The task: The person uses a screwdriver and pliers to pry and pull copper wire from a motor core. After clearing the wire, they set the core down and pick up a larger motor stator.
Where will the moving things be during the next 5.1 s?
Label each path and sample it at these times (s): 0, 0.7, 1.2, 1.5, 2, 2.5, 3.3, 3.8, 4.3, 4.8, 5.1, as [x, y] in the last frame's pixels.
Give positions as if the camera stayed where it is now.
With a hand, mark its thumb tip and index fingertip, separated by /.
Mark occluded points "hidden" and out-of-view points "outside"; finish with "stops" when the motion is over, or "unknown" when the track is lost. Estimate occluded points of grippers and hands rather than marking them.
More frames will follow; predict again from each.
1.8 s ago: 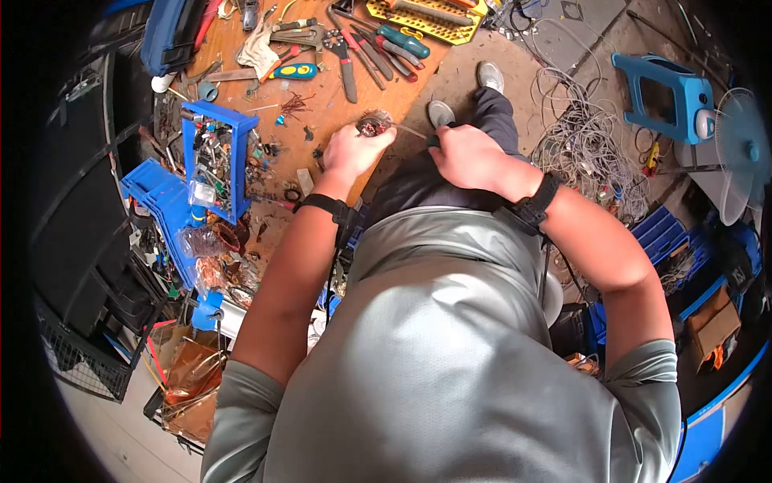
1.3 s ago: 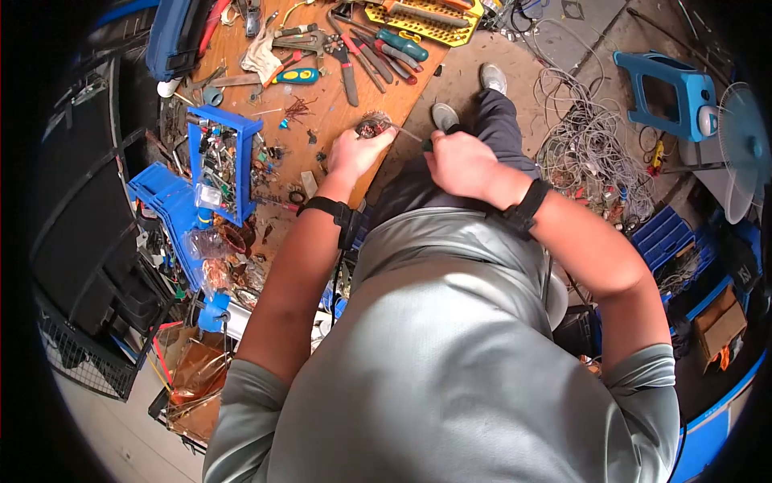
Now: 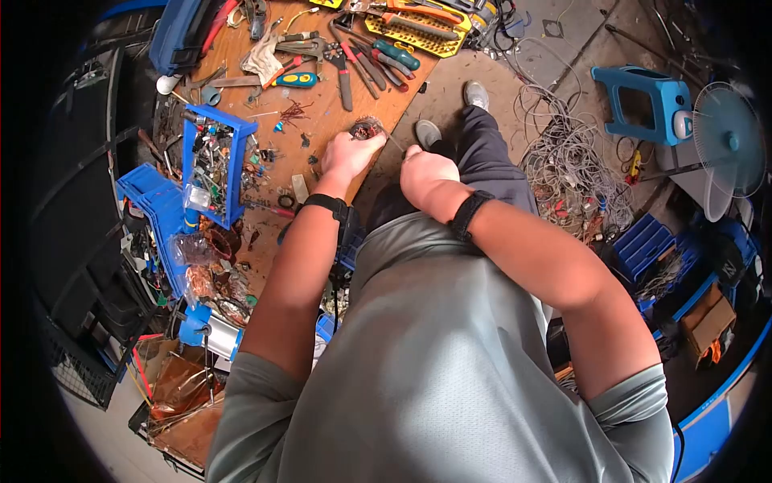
green-handled screwdriver: [403, 151] [383, 130] [376, 130] [379, 128] [373, 131] [380, 132] [370, 139] [376, 141] [382, 142] stops
right hand: [411, 173]/[418, 158] [398, 161]/[403, 157] [380, 166]/[386, 165] [391, 163]/[393, 162] [379, 156]/[390, 156] [389, 152]/[403, 155] [370, 161]/[384, 160] [375, 160]/[394, 161] [383, 163]/[398, 160] stops

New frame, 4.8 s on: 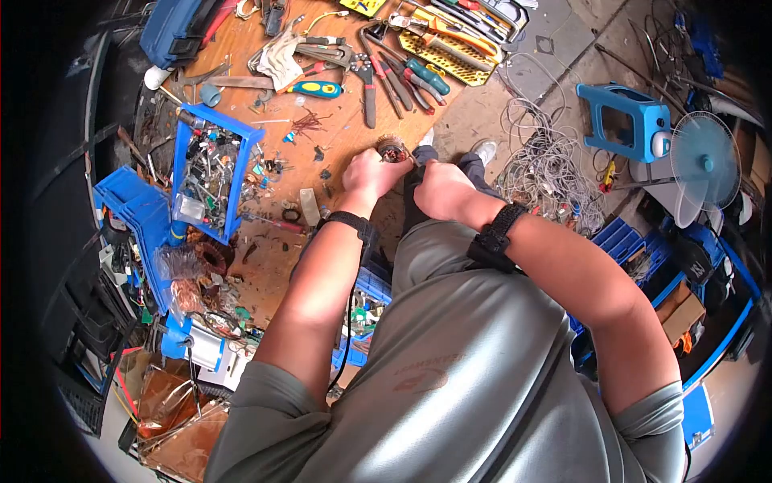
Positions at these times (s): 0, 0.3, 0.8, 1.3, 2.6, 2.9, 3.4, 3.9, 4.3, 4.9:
green-handled screwdriver: [420, 169] [419, 170] [418, 167] [420, 167] [407, 156] [409, 156] [414, 163] [444, 175] stops
right hand: [424, 189]/[430, 180] [422, 191]/[428, 181] [424, 191]/[430, 182] [426, 190]/[432, 181] [412, 184]/[421, 184] [412, 184]/[422, 187] [422, 188]/[428, 180] [441, 188]/[447, 192] [443, 188]/[452, 185] [446, 190]/[448, 180]

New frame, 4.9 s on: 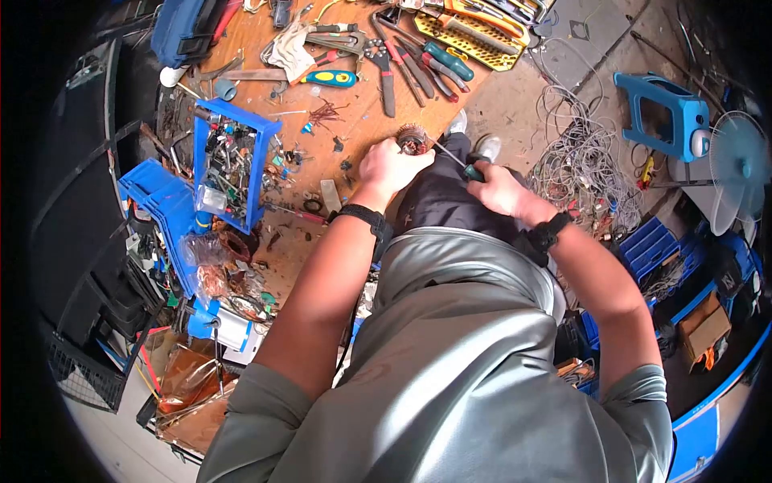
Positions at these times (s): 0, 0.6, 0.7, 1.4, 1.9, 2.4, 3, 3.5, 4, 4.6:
green-handled screwdriver: [470, 170] [469, 169] [469, 165] [465, 177] [460, 174] [463, 164] [469, 137] [463, 156] [469, 144] [467, 145]
left hand: [429, 156]/[400, 154] [429, 154]/[398, 152] [430, 154]/[400, 154] [427, 155]/[401, 150] [427, 150]/[400, 152] [425, 152]/[398, 153] [427, 148]/[399, 152] [421, 145]/[400, 150] [425, 145]/[401, 150] [419, 144]/[402, 148]
right hand: [470, 185]/[474, 173] [469, 184]/[467, 181] [476, 178]/[478, 171] [464, 188]/[467, 185] [461, 185]/[466, 182] [470, 181]/[471, 176] [496, 153]/[488, 149] [480, 170]/[474, 164] [480, 165]/[487, 169] [475, 158]/[478, 151]

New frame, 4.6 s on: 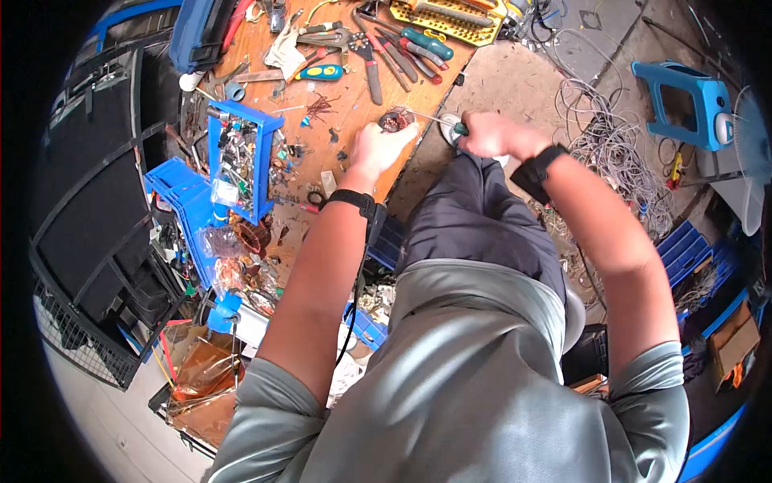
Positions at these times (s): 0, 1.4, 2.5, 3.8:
green-handled screwdriver: [457, 127] [447, 134] [500, 174] [426, 130]
left hand: [408, 129]/[395, 136] [412, 132]/[383, 140] [405, 135]/[370, 119] [414, 131]/[381, 127]
right hand: [465, 139]/[471, 133] [466, 150]/[464, 132] [505, 191]/[511, 173] [437, 148]/[445, 146]

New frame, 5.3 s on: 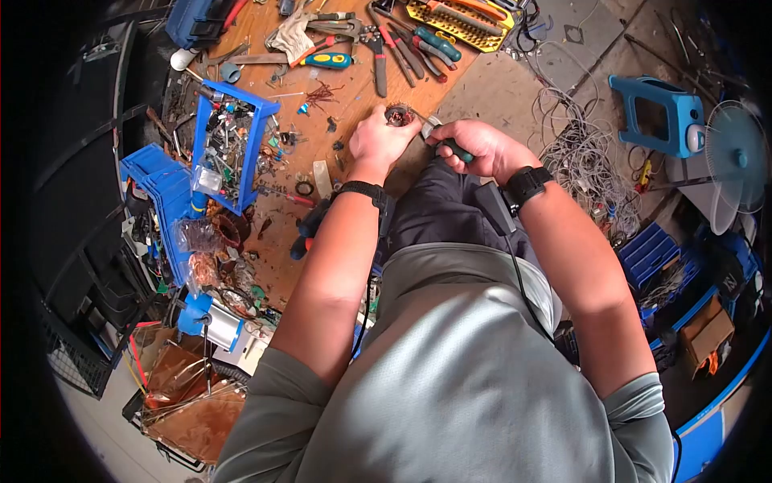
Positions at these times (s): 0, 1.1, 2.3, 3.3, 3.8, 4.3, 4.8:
copper-wound motor core: [399, 116] [398, 116] [399, 115] [387, 113] [367, 64] [304, 16] outside
green-handled screwdriver: [449, 142] [448, 136] [453, 137] outside outside stops
orange and grey handled pliers: [461, 11] [461, 11] [461, 11] [461, 11] [438, 2] outside [501, 33]
left hand: [417, 124]/[388, 121] [418, 123]/[388, 119] [418, 124]/[390, 118] [404, 120]/[373, 116] [360, 60]/[372, 69] [281, 16]/[312, 7] outside
right hand: [431, 136]/[431, 143] [443, 128]/[457, 147] [443, 138]/[456, 149] [497, 2]/outside [473, 19]/[466, 8] outside [551, 76]/[528, 55]

